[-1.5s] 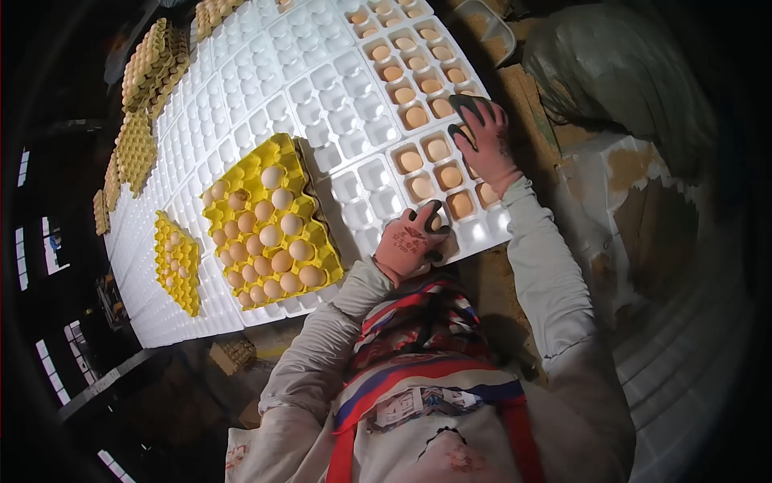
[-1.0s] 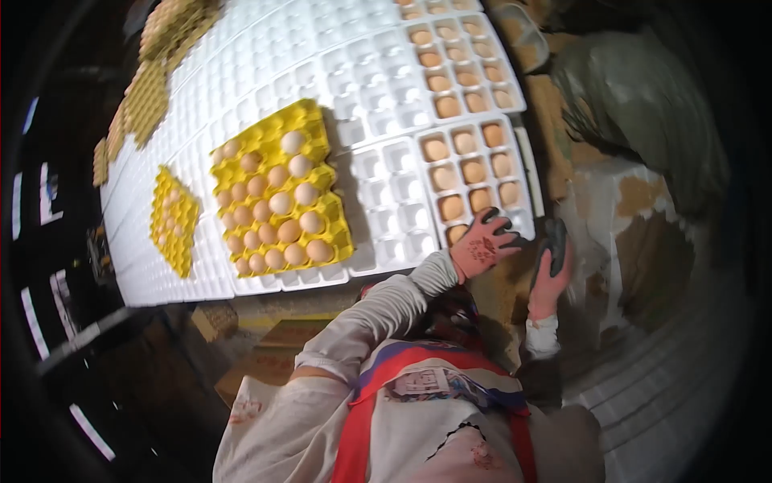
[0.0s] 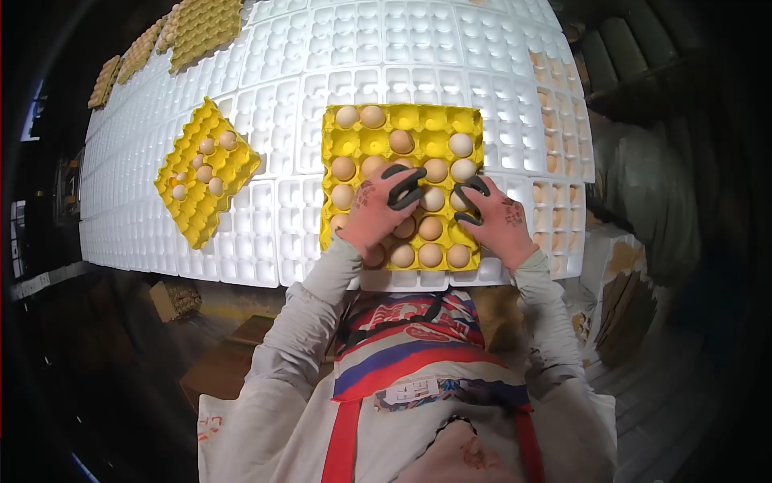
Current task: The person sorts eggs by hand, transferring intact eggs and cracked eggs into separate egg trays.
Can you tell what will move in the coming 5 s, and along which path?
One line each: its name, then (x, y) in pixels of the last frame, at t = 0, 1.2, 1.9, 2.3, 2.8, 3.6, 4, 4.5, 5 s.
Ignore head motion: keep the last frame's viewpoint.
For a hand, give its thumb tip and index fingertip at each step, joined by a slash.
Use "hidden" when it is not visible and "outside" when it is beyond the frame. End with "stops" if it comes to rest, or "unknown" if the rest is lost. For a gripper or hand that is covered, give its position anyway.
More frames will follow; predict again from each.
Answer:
handful of eggs: (462, 200) (533, 269) (554, 272) (541, 246) (569, 268) hidden hidden hidden hidden
handful of eggs: (404, 193) (432, 252) (433, 218) (443, 228) (518, 243) hidden hidden hidden hidden
handful of eggs: hidden hidden hidden hidden hidden (337, 196) (290, 175) (289, 169) (326, 212)
handful of eggs: hidden hidden hidden hidden hidden (429, 199) (397, 171) (368, 167) (377, 181)
left hand: (420, 201)/(423, 173) (427, 268)/(437, 248) (429, 240)/(442, 218) (440, 243)/(451, 222) (508, 259)/(512, 250) (348, 202)/(321, 178) (283, 153)/(297, 144) (285, 162)/(293, 137) (334, 238)/(333, 199)
right hand: (468, 219)/(466, 186) (558, 254)/(540, 244) (547, 277)/(556, 255) (529, 240)/(541, 221) (560, 275)/(578, 259) (432, 215)/(424, 183) (396, 181)/(407, 158) (374, 173)/(365, 143) (381, 209)/(386, 185)

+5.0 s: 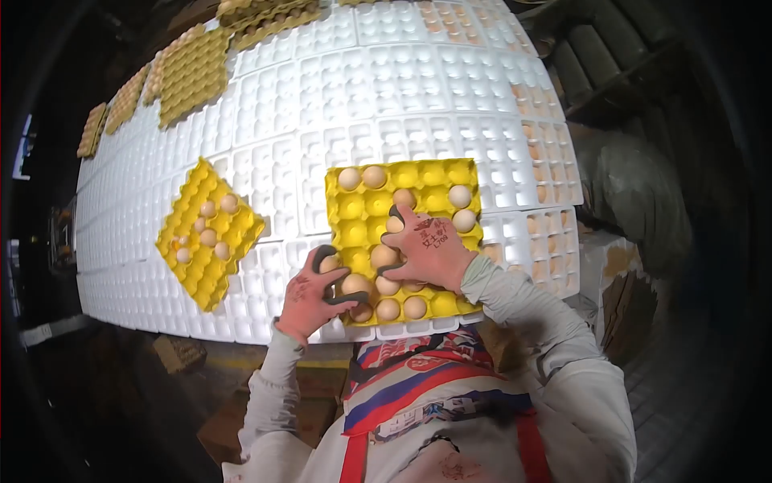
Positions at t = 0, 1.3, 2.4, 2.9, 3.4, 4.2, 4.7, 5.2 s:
yellow egg tray: (404, 235) (404, 235) (387, 220) (354, 238) (359, 241) stops
handful of eggs: (344, 278) (463, 81) hidden hidden hidden hidden hidden hidden
handful of eggs: (390, 245) (509, 82) hidden hidden hidden hidden hidden hidden
pale brown egg: hidden hidden hidden hidden (331, 286) (286, 250) (270, 257) (294, 183)
pair of eggs: hidden hidden hidden hidden hidden (346, 288) (347, 312) (388, 295)
left hand: (354, 300)/(349, 265) (492, 87)/(494, 69) (329, 262)/(324, 255) (299, 262)/(280, 247) (255, 304)/(252, 288) (257, 260)/(266, 240) (256, 268)/(257, 248) (289, 189)/(284, 169)
right hand: (396, 271)/(397, 247) (512, 74)/(513, 64) (468, 216)/(453, 217) (318, 306)/(329, 249) (375, 452)/(351, 449) (351, 295)/(347, 272) (357, 324)/(345, 303) (391, 281)/(389, 269)

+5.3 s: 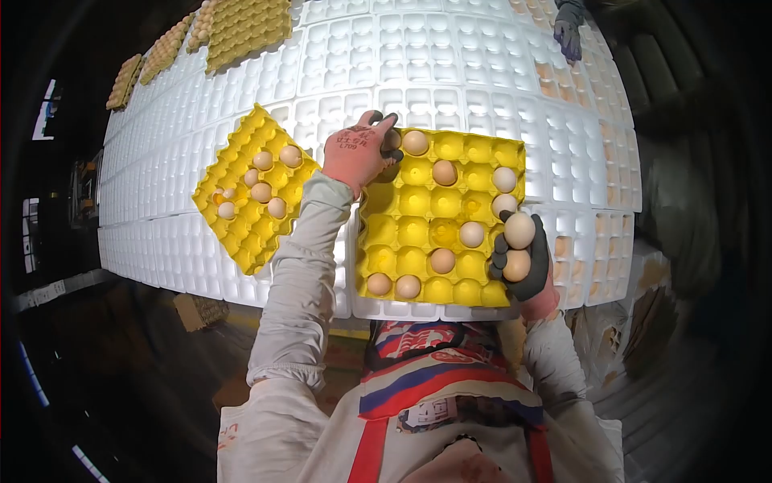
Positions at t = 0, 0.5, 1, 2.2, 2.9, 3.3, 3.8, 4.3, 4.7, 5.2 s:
pale brown egg: (390, 140) (406, 146) hidden (539, 131) (558, 143) stops
pair of eggs: (519, 246) (544, 197) (581, 175) (587, 119) (612, 156) (574, 141) stops
cracked egg: (415, 142) (421, 142) (415, 155) (414, 168) stops
left hand: (390, 150)/(391, 118) (412, 152)/(412, 131) (411, 188)/(409, 161) (574, 124)/(563, 107) (589, 153)/(588, 122) (364, 226)/(350, 203) (386, 243)/(372, 216) (583, 219)/(580, 191) (570, 219)/(570, 196) (568, 224)/(573, 197)
right hand: (515, 233)/(500, 219) (546, 179)/(526, 166) (594, 156)/(571, 154) (583, 122)/(589, 111) (612, 150)/(612, 138) (576, 156)/(576, 132) (578, 144)/(581, 136) (574, 145)/(579, 138) stops

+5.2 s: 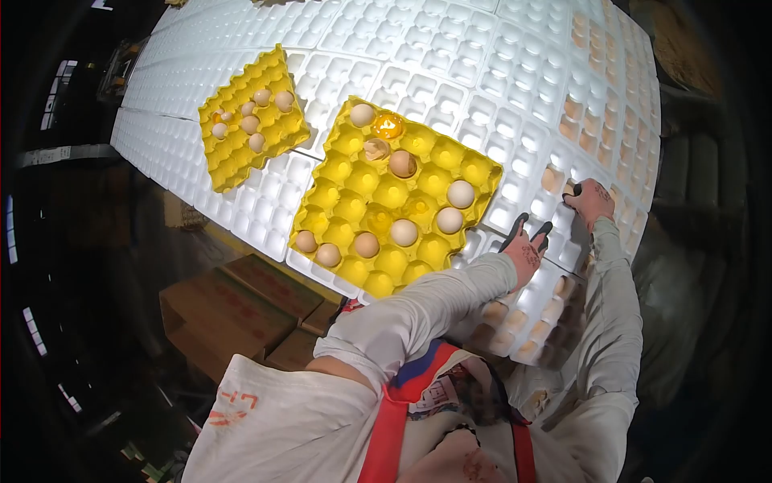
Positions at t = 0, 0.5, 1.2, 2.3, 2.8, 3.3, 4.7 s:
right hand: (567, 201)/(581, 192) (579, 179)/(590, 176) (578, 190)/(582, 185) (567, 205)/(576, 199) (581, 199)/(586, 191) (574, 198)/(582, 190) (562, 200)/(574, 191)

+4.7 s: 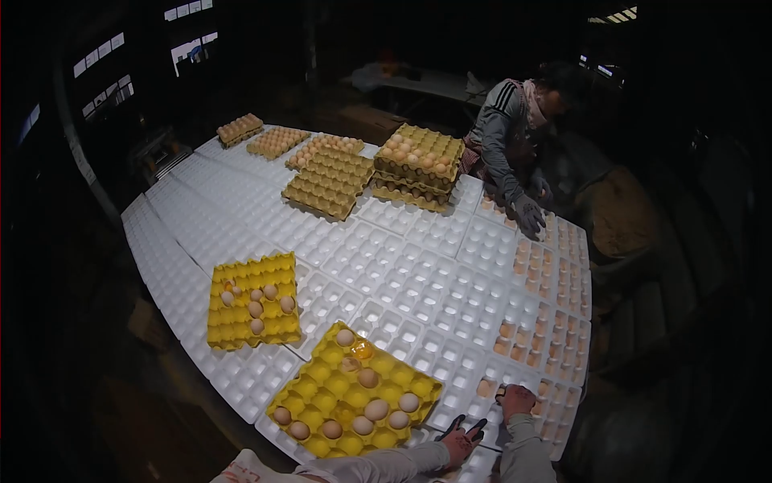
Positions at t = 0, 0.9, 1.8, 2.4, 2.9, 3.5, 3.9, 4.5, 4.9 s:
yellow egg tray: (355, 396) (355, 396) (354, 390) (242, 299) stops
pair of eggs: (502, 394) (434, 378) hidden hidden hidden hidden hidden hidden hidden
handful of eggs: hidden hidden hidden (306, 333) (337, 343) (326, 353) (337, 365) (443, 312) (454, 307)
handful of eggs: hidden hidden hidden (326, 351) (365, 352) (359, 379) (356, 378) (465, 329) (484, 329)
left hand: (465, 449)/(479, 438) outside/(470, 471) (275, 376)/(283, 362) (197, 304)/(202, 306) (335, 349)/(350, 330) (315, 366)/(330, 348) (327, 369)/(344, 354) (433, 318)/(453, 310) (481, 315)/(493, 300)
right hand: (496, 400)/(508, 391) (432, 392)/(445, 370) (414, 421)/(420, 416) (252, 295)/(271, 287) (369, 355)/(376, 344) (352, 385)/(364, 376) (357, 381)/(366, 377) (464, 341)/(478, 327) (491, 317)/(500, 307)

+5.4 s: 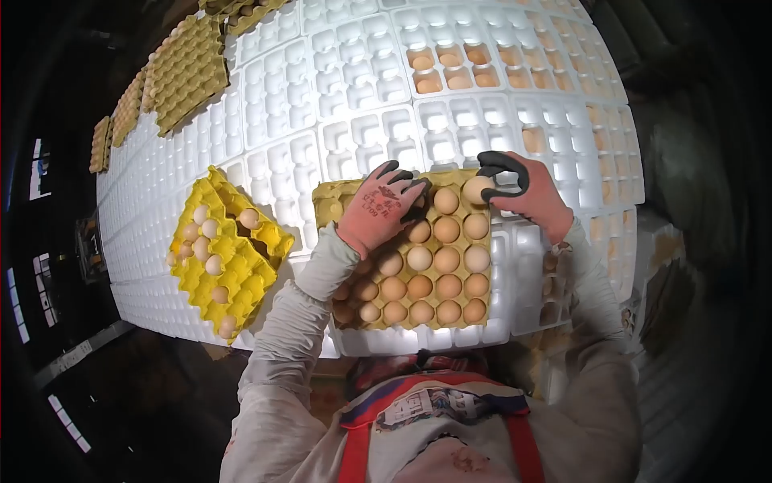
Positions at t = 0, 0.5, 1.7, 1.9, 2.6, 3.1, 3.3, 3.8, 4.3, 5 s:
handful of eggs: (416, 199) (421, 228) (549, 106) (537, 113) (532, 139) stops
handful of eggs: (479, 190) (467, 197) (583, 114) (590, 126) (571, 126) stops
handful of eggs: hidden hidden hidden hidden (451, 262) (446, 296) (451, 287) (470, 321) (534, 238) hidden
handful of eggs: hidden hidden hidden (492, 255) (486, 272) (517, 322) (477, 307) (591, 310) (578, 247) (584, 248)
left hand: (414, 219)/(424, 178) (419, 248)/(416, 214) (567, 118)/(575, 95) (573, 139)/(579, 114) (444, 274)/(461, 240) (450, 294)/(444, 277) (449, 293)/(454, 270) (468, 342)/(473, 315) (528, 251)/(544, 228) (572, 237)/(585, 203)
right hand: (490, 198)/(483, 164) (472, 205)/(461, 173) (585, 102)/(593, 85) (608, 126)/(616, 112) (498, 285)/(496, 246) (512, 340)/(510, 292) (482, 322)/(480, 300) (615, 302)/(595, 286) (574, 249)/(577, 224) (597, 245)/(610, 217)

